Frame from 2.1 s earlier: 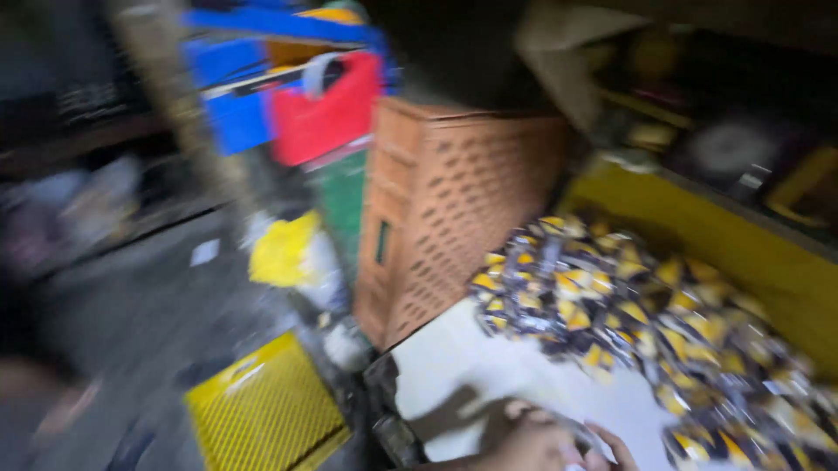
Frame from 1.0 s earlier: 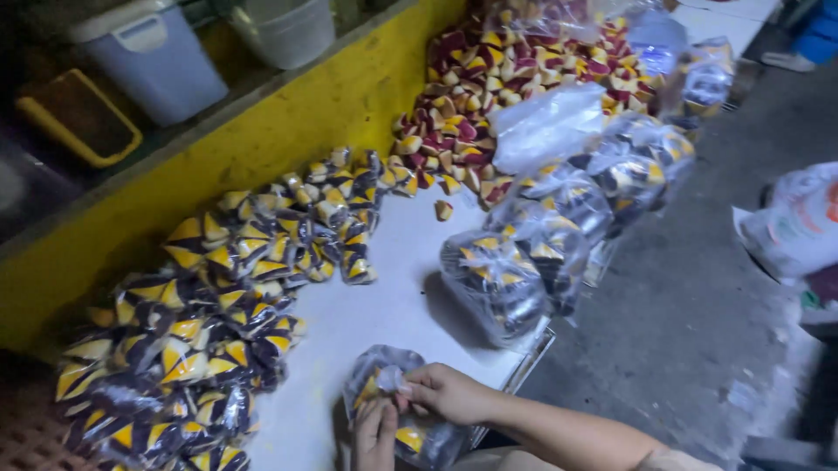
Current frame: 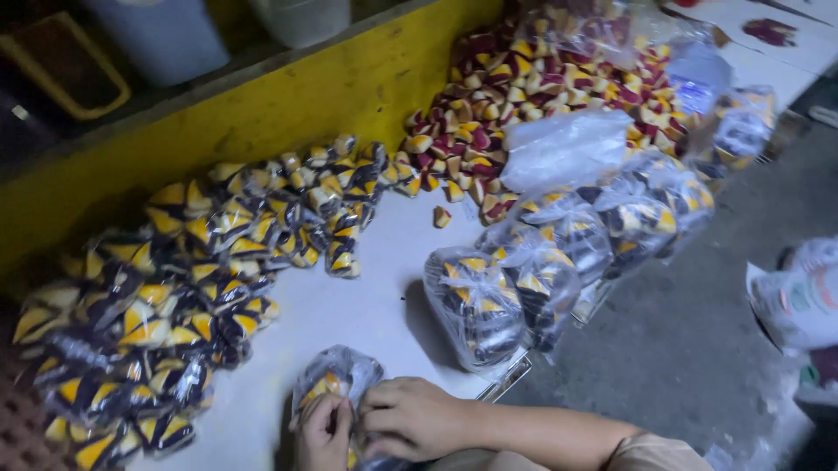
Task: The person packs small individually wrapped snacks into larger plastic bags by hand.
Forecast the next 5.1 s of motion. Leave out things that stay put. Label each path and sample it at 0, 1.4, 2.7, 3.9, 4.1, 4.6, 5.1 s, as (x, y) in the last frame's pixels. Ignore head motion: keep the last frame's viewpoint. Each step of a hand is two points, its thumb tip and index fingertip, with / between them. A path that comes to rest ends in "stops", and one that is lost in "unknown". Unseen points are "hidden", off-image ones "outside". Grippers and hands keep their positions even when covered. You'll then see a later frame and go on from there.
filled clear bag of purple-yellow snacks: (340, 403) (330, 428) (387, 329) stops
clear plastic packing bag: hidden hidden (418, 258) (295, 460) (174, 386) (203, 354) outside
left hand: (344, 400)/(340, 422) (303, 455)/(298, 460) (309, 379)/(317, 374) (258, 428)/(274, 438) (103, 427)/(66, 430) (263, 418)/(239, 397) outside
right hand: (367, 453)/(365, 436) (332, 428)/(346, 423) (477, 129)/(483, 150) (301, 368)/(347, 370) (301, 319)/(259, 283) (265, 367)/(240, 360) (340, 390)/(300, 370)

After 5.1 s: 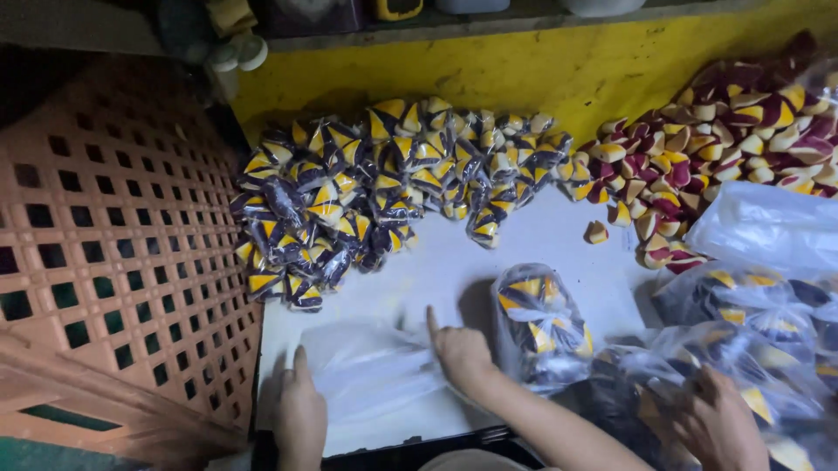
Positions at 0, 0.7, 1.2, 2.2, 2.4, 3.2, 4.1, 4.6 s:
clear plastic packing bag: (371, 369) (384, 344) (448, 372) (433, 365) (438, 360) (417, 299) (391, 366) (316, 394)
wrapped purple-yellow snack pack: hidden hidden hidden (423, 272) (423, 272) (423, 272) (388, 369) hidden
left hand: (298, 389)/(300, 351) (337, 357)/(347, 343) (405, 371)/(416, 354) (375, 336)/(381, 336) (390, 318)/(395, 321) (422, 328)/(425, 346) (365, 353)/(382, 354) (293, 358)/(322, 351)
right hand: (457, 345)/(431, 309) (453, 309)/(466, 293) (454, 361)/(451, 357) (467, 306)/(491, 285) (489, 290)/(516, 259) (438, 358)/(442, 366) (392, 375)/(376, 368) (368, 282)/(377, 258)

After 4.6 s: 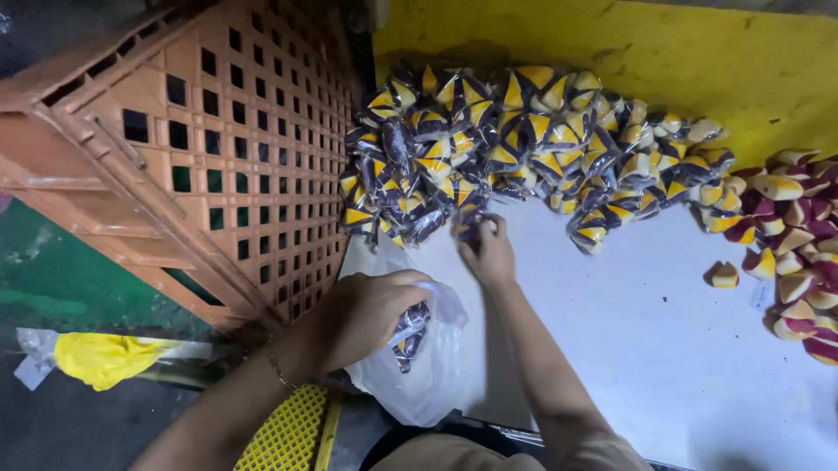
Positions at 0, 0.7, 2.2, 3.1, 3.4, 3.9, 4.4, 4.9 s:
clear plastic packing bag: (409, 343) (490, 354) (539, 395) (533, 381) (588, 420) (504, 413) (442, 378) (422, 351)
wrapped purple-yellow snack pack: (471, 225) (613, 379) (528, 394) hidden hidden hidden hidden hidden
wrapped purple-yellow snack pack: hidden hidden (535, 259) (545, 390) hidden hidden hidden hidden
wrapped purple-yellow snack pack: hidden hidden (456, 267) (456, 267) (456, 267) (456, 267) (443, 263) (416, 363)
left hand: (397, 302)/(423, 305) (482, 298)/(503, 310) (516, 357)/(529, 329) (501, 301)/(513, 303) (542, 343)/(545, 302) (469, 338)/(452, 281) (388, 319)/(388, 267) (398, 294)/(405, 237)
right hand: (460, 247)/(475, 227) (630, 385)/(610, 342) (511, 380)/(503, 375) (573, 422)/(569, 426) (621, 340)/(601, 360) (608, 300)/(624, 277) (458, 292)/(435, 274) (420, 362)/(390, 350)

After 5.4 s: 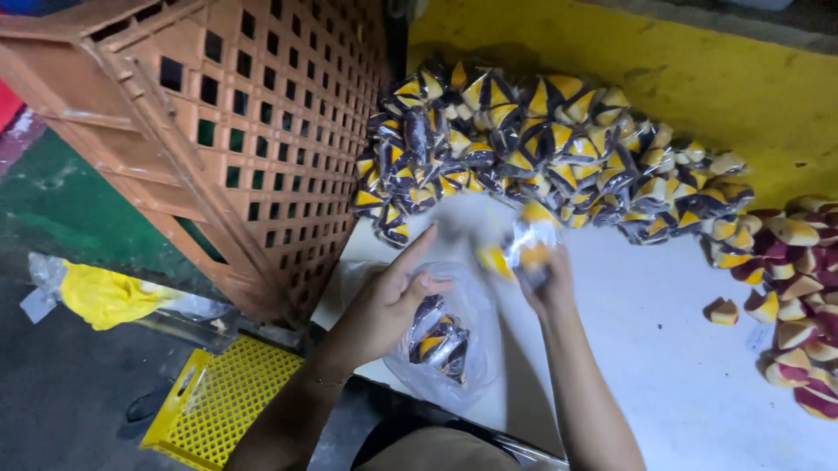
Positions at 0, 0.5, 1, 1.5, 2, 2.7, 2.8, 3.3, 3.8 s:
clear plastic packing bag: (439, 338) (533, 381) (549, 400) (536, 381) (495, 358) (516, 361) (521, 370) (503, 367) (512, 374)
wrapped purple-yellow snack pack: (521, 245) (496, 353) hidden hidden hidden hidden hidden hidden hidden
wrapped purple-yellow snack pack: hidden hidden (647, 206) (661, 300) hidden hidden hidden hidden hidden
wrapped purple-yellow snack pack: hidden hidden hidden (583, 321) (589, 334) (521, 382) (530, 381) hidden hidden
left hand: (423, 281)/(432, 226) (490, 310)/(488, 270) (506, 356)/(521, 329) (476, 328)/(508, 323) (435, 311)/(466, 303) (470, 314)/(508, 273) (482, 310)/(504, 280) (447, 364)/(437, 365) (434, 345)/(433, 330)
right hand: (536, 227)/(539, 230) (498, 384)/(484, 378) (617, 216)/(658, 186) (652, 300)/(680, 294) (571, 355)/(597, 328) (515, 408)/(529, 334) (532, 467)/(521, 370) (569, 339)/(557, 338) (608, 334)/(571, 341)

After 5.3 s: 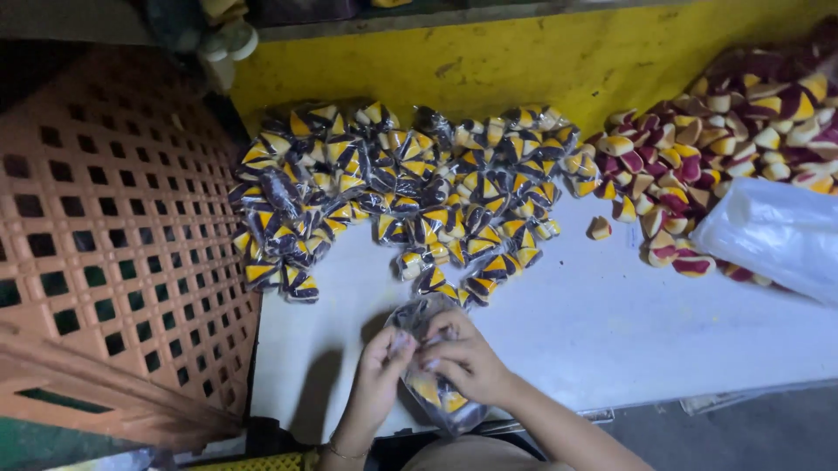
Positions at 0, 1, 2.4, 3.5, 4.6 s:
clear plastic packing bag: (439, 369) (462, 356) (592, 364) (800, 336) (800, 336)
stack of empty clear plastic bags: (773, 238) (773, 238) (773, 238) (821, 222) (665, 281)
left hand: (411, 340)/(412, 353) (488, 381)/(479, 364) (549, 404)/(566, 383) (550, 337)/(554, 321) (408, 218)/(417, 220)
right hand: (427, 363)/(418, 365) (469, 386)/(440, 369) (633, 337)/(641, 362) (761, 158)/(749, 150) (708, 193)/(717, 185)

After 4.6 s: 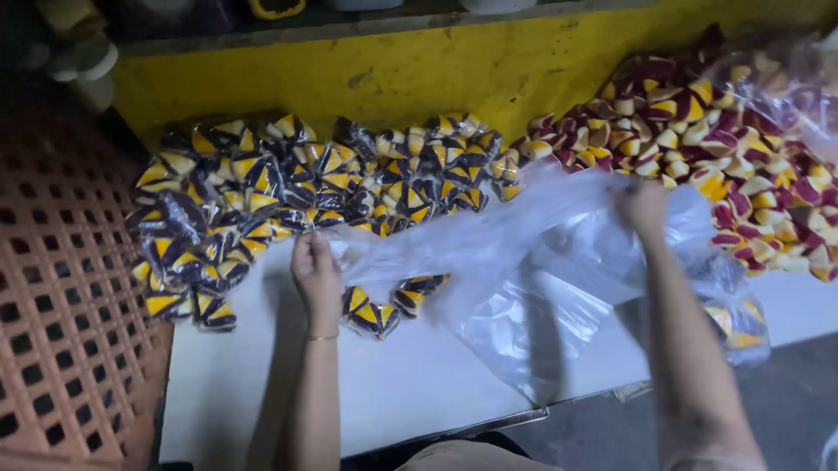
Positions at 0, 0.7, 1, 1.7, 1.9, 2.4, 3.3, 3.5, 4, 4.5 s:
clear plastic packing bag: (471, 242) (519, 231) (470, 286) (383, 370) (375, 410) (370, 299) (354, 306) (371, 348) (391, 401) (379, 401)
left hand: (316, 240)/(326, 241) (429, 308)/(426, 301) (358, 317)/(357, 294) (354, 347)/(356, 341) (317, 433)/(352, 423) (385, 333)/(410, 329) (398, 364)/(396, 368) (355, 418)/(334, 393) (338, 432)/(380, 417) (316, 398)/(323, 400)
right hand: (616, 192)/(625, 185) (582, 73)/(597, 97) (597, 184)/(601, 195) (392, 339)/(390, 332) (423, 349)/(408, 363) (456, 277)/(457, 263) (387, 352)/(370, 322) (427, 287)/(412, 253) (462, 368)/(443, 360) (378, 335)/(380, 324)

